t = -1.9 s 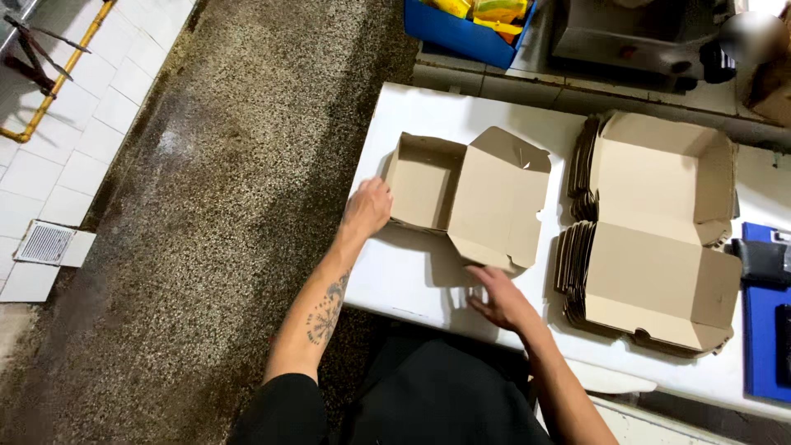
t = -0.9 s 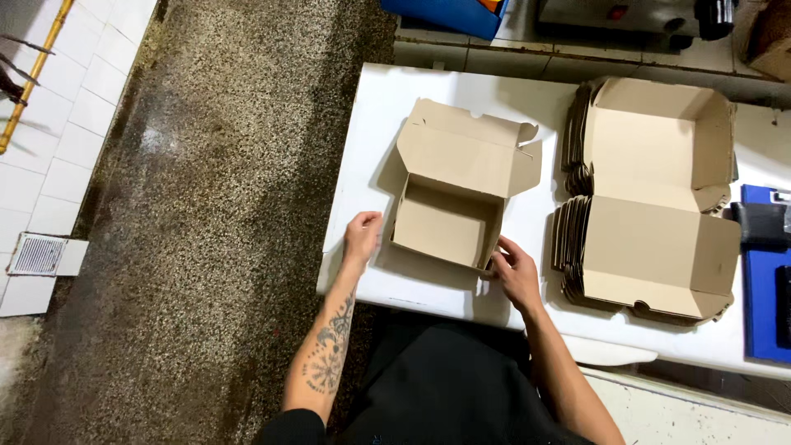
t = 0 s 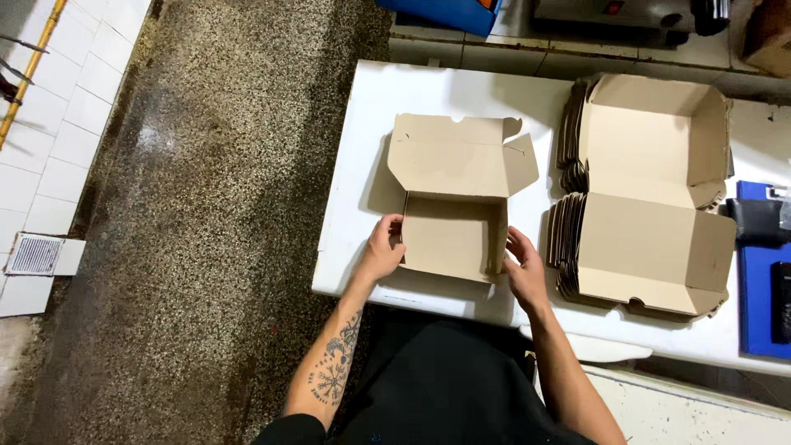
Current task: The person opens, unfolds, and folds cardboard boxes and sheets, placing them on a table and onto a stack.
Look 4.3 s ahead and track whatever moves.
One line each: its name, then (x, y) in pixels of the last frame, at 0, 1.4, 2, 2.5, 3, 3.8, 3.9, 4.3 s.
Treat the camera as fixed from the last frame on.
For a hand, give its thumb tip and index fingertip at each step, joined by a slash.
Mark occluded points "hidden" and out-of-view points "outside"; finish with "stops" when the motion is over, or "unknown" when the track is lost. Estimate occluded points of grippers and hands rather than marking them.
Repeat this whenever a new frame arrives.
brown cardboard clamshell box: (456, 197) (455, 198) (454, 189) (454, 193) (432, 199) (405, 209) stops
left hand: (398, 249)/(399, 220) (403, 207)/(403, 195) (400, 204)/(400, 186) (390, 221)/(380, 184) (370, 230)/(365, 193) (432, 271)/(451, 257) (420, 218)/(431, 204) (382, 152)/(374, 136)
right hand: (504, 267)/(509, 227) (505, 208)/(505, 201) (501, 203)/(511, 196) (481, 257)/(499, 253) (490, 272)/(495, 263) (500, 277)/(511, 270) (496, 287)/(503, 266) (458, 308)/(497, 297)

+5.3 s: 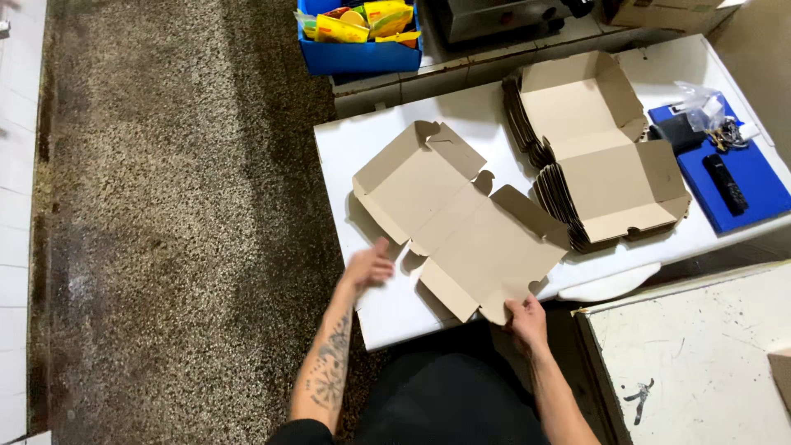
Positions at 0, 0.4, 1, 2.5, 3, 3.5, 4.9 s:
brown cardboard clamshell box: (450, 220) (466, 227) (597, 155) (609, 142) stops
brown cardboard clamshell box: (782, 375) (782, 375) (782, 375) (782, 375) (782, 375) (782, 375) (731, 378)
left hand: (391, 246)/(393, 256) (389, 224)/(370, 219) (499, 116)/(493, 103) (507, 239)/(497, 233) (551, 307)/(541, 303) (735, 370)/(727, 362) outside
right hand: (509, 303)/(512, 297) (538, 306)/(540, 293) (628, 264)/(638, 252) (609, 297)/(606, 305) (595, 438)/(590, 442) outside outside

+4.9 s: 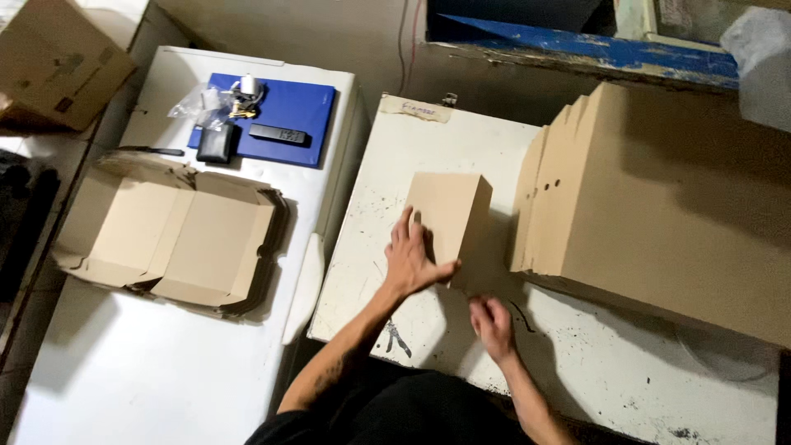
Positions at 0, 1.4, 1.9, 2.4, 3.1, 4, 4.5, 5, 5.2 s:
brown cardboard clamshell box: (445, 225) (164, 379) (159, 416) (156, 406) (154, 385) (155, 384) (160, 379) (171, 368) (173, 369)
left hand: (459, 262)/(426, 228) outside outside outside outside outside outside outside outside
right hand: (470, 305)/(470, 299) (167, 369)/(159, 381) (168, 374)/(161, 356) (143, 353)/(133, 350) (178, 370)/(192, 369) (184, 378)/(168, 373) (155, 358)/(155, 359) (152, 356)/(148, 349) (163, 349)/(154, 344)

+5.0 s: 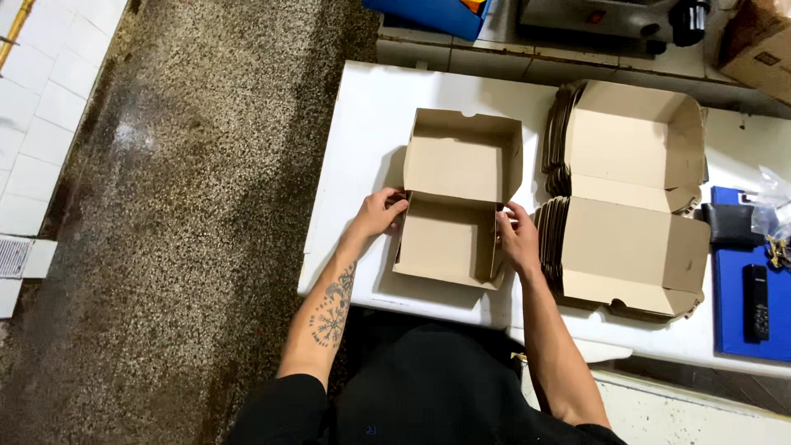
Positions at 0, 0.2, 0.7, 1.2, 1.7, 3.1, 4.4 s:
brown cardboard clamshell box: (457, 199) (455, 200) (451, 206) (446, 221) (405, 203) (408, 205) (414, 205)
left hand: (409, 202)/(400, 194) (407, 204)/(404, 193) (403, 197)/(403, 192) (425, 201)/(424, 186) (451, 236)/(451, 199) (465, 258)/(462, 211) (450, 258)/(469, 234)
right hand: (501, 213)/(503, 203) (504, 216)/(503, 202) (507, 213)/(502, 206) (490, 231)/(497, 220) (462, 264)/(463, 255) (484, 266)/(502, 237) (489, 269)/(479, 241)

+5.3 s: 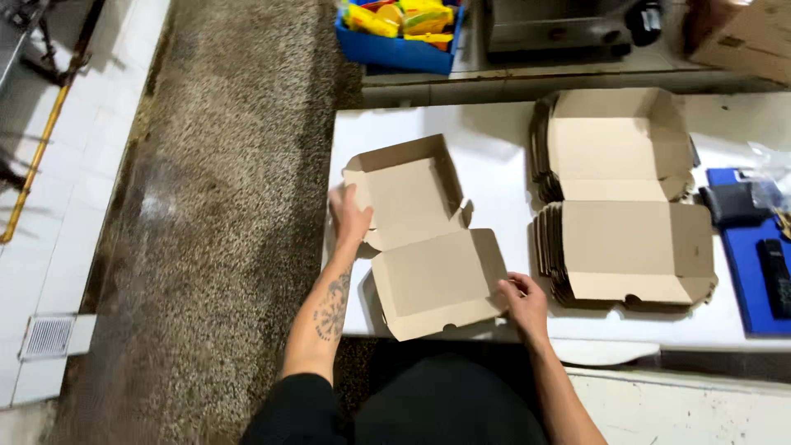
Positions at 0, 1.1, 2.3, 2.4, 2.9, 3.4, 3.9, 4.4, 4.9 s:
brown cardboard clamshell box: (423, 235) (548, 212) (634, 194) (635, 193) (632, 194) (626, 191) (623, 191) (628, 189) (631, 188)
left hand: (374, 214)/(360, 189) (471, 171)/(478, 135) (571, 151)/(567, 136) (574, 146)/(569, 137) (566, 138)/(561, 143) (572, 132)/(576, 115) (562, 115)/(566, 96) (580, 85)/(575, 93) (571, 88)/(569, 94)
right hand: (499, 284)/(505, 280) (582, 332)/(590, 343) (663, 289)/(657, 295) (668, 288)/(660, 295) (668, 293)/(665, 301) (663, 285)/(656, 291) (660, 283)/(652, 287) (665, 280)/(657, 285) (663, 278)/(662, 286)

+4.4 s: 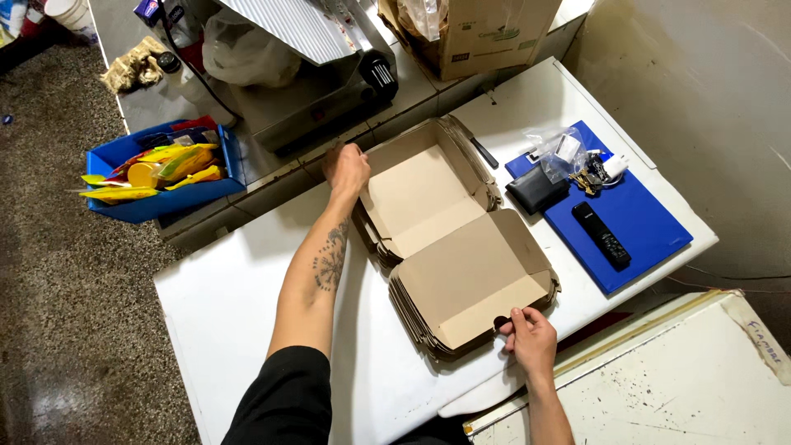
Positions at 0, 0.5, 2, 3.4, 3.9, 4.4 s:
left hand: (361, 156)/(361, 164) (357, 159)/(359, 164) outside outside outside outside/(376, 436)
right hand: (514, 307)/(512, 311) (511, 306)/(514, 313) outside outside outside outside

